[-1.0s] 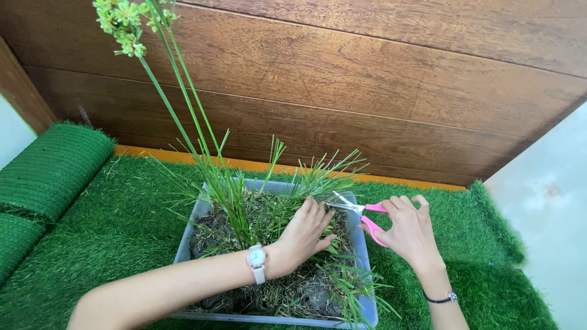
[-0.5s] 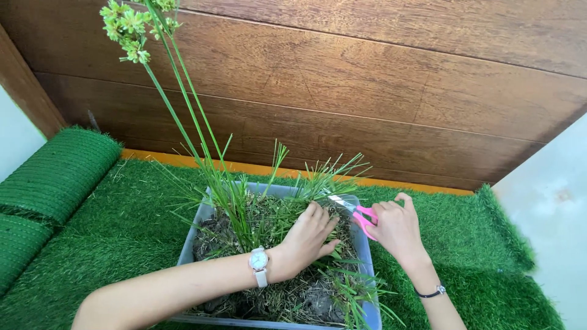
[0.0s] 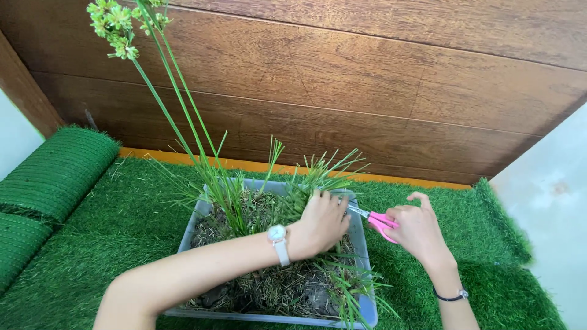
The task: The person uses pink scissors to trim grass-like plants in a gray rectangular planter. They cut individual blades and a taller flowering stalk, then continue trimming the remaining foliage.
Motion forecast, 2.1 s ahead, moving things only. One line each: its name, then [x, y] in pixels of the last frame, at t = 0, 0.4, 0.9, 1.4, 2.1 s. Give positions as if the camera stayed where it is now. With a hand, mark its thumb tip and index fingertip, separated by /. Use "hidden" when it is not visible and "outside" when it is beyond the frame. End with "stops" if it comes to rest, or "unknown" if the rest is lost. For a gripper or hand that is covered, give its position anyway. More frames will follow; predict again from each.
pink scissors: [371, 217] [368, 220] [363, 219] [361, 218] [356, 218]
left hand: [349, 216]/[343, 197] [335, 196]/[336, 203] [331, 196]/[335, 198] [325, 194]/[332, 192] [325, 202]/[327, 199]
right hand: [384, 228]/[391, 228] [381, 230]/[388, 228] [373, 233]/[383, 220] [372, 236]/[383, 219] [356, 219]/[376, 215]

